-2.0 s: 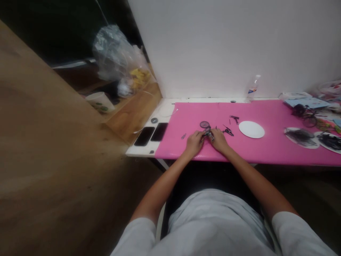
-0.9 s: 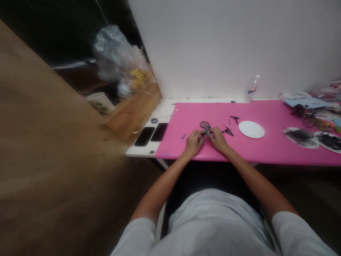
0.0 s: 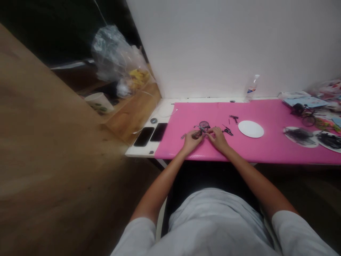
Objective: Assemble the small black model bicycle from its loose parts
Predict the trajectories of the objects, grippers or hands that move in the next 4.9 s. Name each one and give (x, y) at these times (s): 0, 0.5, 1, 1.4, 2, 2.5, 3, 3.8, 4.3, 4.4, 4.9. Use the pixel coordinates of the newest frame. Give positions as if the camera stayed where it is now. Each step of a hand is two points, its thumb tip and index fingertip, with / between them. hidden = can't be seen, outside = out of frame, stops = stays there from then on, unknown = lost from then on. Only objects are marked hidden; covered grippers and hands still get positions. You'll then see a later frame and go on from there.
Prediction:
partly assembled black model bicycle: (200, 133) (202, 133) (209, 135) (209, 134) (207, 133) (207, 133) (210, 135) stops
left hand: (206, 135)/(203, 136) (204, 136)/(204, 133) (206, 138)/(208, 133) (205, 138)/(207, 132) (203, 137)/(205, 130) (203, 138)/(205, 130) (204, 137)/(208, 131) stops

